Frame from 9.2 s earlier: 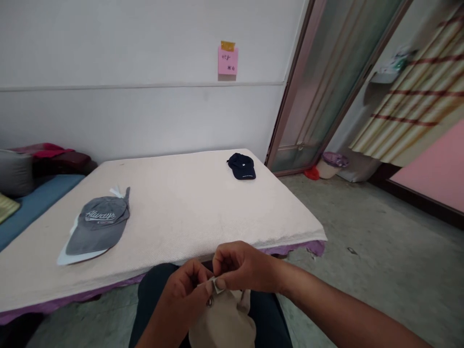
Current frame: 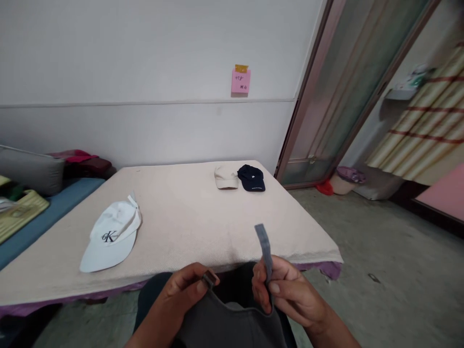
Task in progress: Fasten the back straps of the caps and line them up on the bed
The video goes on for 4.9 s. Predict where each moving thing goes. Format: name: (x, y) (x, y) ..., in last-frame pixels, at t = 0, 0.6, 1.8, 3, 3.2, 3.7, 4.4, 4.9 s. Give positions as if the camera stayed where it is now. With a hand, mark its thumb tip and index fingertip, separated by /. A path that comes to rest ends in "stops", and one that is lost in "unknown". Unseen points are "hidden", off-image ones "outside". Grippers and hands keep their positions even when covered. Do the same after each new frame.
gray 'Always' baseball cap: (228, 325) (240, 344) outside outside outside outside outside outside
left hand: (210, 277)/(212, 282) (231, 297)/(232, 296) (232, 295)/(232, 306) (236, 304)/(239, 314) (237, 306)/(239, 315) (236, 301)/(238, 313) (236, 302)/(234, 307) (234, 304)/(225, 308)
right hand: (271, 285)/(260, 277) (248, 278)/(246, 287) (248, 270)/(241, 287) (246, 293)/(248, 296) (244, 300)/(247, 302) (245, 307)/(247, 307) (245, 308)/(244, 311) (239, 307)/(238, 316)

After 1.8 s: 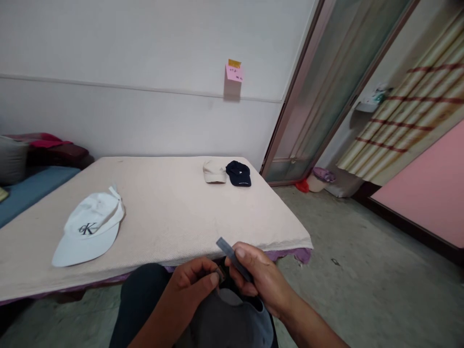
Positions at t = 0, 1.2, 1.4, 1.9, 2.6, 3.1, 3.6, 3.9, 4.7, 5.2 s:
gray 'Always' baseball cap: (231, 320) (229, 325) (229, 327) (229, 328) (228, 330) stops
left hand: (221, 272)/(221, 282) (225, 278)/(227, 288) (225, 280)/(227, 288) (225, 276)/(226, 287) (225, 277)/(223, 282) (223, 279)/(214, 284) (224, 293)/(216, 292) (221, 287)/(215, 292) (219, 284)/(211, 291) (223, 287)/(215, 292)
right hand: (236, 249)/(229, 265) (233, 269)/(235, 273) (232, 276)/(234, 278) (232, 281)/(233, 282) (233, 281)/(231, 285) (227, 281)/(226, 289) (227, 283)/(228, 287) (223, 282)/(226, 289) (225, 298)/(222, 284) (229, 294)/(225, 288)

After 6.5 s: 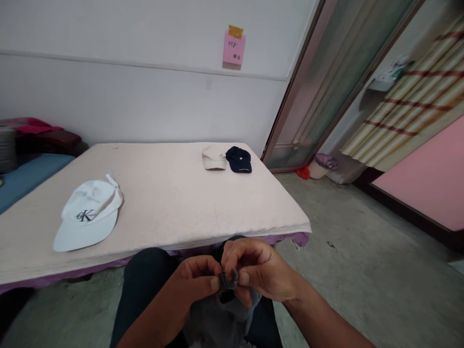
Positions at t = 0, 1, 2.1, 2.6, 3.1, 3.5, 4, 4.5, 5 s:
left hand: (222, 282)/(221, 282) (222, 281)/(217, 284) (227, 275)/(221, 277) (227, 278)/(220, 278) (228, 280)/(217, 276) (225, 273)/(215, 275) (222, 273)/(218, 275) (221, 271)/(212, 276) (224, 273)/(217, 272)
right hand: (238, 276)/(230, 271) (231, 276)/(224, 276) (234, 271)/(224, 272) (230, 273)/(223, 272) (223, 273)/(225, 271) (222, 267)/(226, 269) (221, 267)/(223, 271) (219, 266)/(221, 268) (224, 270)/(224, 268)

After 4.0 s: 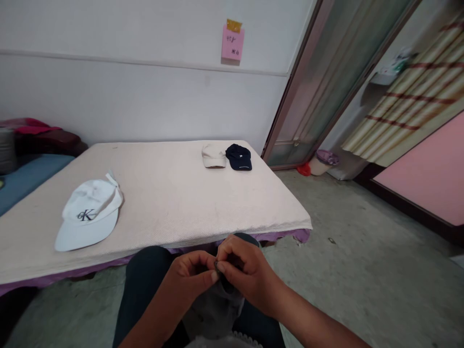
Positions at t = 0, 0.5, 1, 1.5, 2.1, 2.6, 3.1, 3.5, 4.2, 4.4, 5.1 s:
left hand: (223, 270)/(218, 272) (221, 269)/(213, 273) (224, 270)/(217, 270) (218, 267)/(217, 267) (221, 268)/(216, 267) (219, 267)/(213, 266) (218, 271)/(213, 266) (215, 271)/(221, 274) (223, 273)/(224, 285) (224, 273)/(227, 277) (217, 276)/(220, 286)
right hand: (221, 265)/(223, 268) (219, 263)/(222, 266) (224, 267)/(224, 265) (224, 267)/(223, 265) (220, 265)/(222, 264) (218, 261)/(222, 261) (228, 252)/(228, 256) (229, 258)/(229, 256) (229, 272)/(227, 274) (225, 274)/(225, 277) (227, 279)/(216, 270)

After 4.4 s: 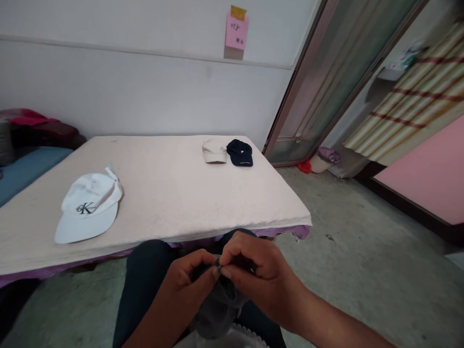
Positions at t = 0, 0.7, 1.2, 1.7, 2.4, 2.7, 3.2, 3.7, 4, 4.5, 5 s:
gray 'Always' baseball cap: (217, 305) (219, 309) (225, 312) (223, 307) (221, 311) (220, 310) (222, 308) (226, 302) (218, 296) (211, 301) (196, 318)
left hand: (225, 267)/(228, 272) (219, 271)/(221, 281) (218, 275)/(217, 290) (225, 274)/(230, 280) (225, 273)/(228, 284) (224, 272)/(229, 279) (226, 274)/(224, 281) (227, 271)/(220, 275) (221, 258)/(215, 261) (220, 258)/(218, 261) (217, 261)/(211, 269)
right hand: (226, 269)/(226, 272) (228, 273)/(217, 265) (229, 280)/(225, 267) (228, 268)/(218, 261) (228, 269)/(227, 269) (232, 275)/(232, 273) (236, 277)/(239, 277) (236, 273)/(239, 273) (229, 258)/(228, 260) (221, 255)/(228, 256) (220, 261)/(227, 267)

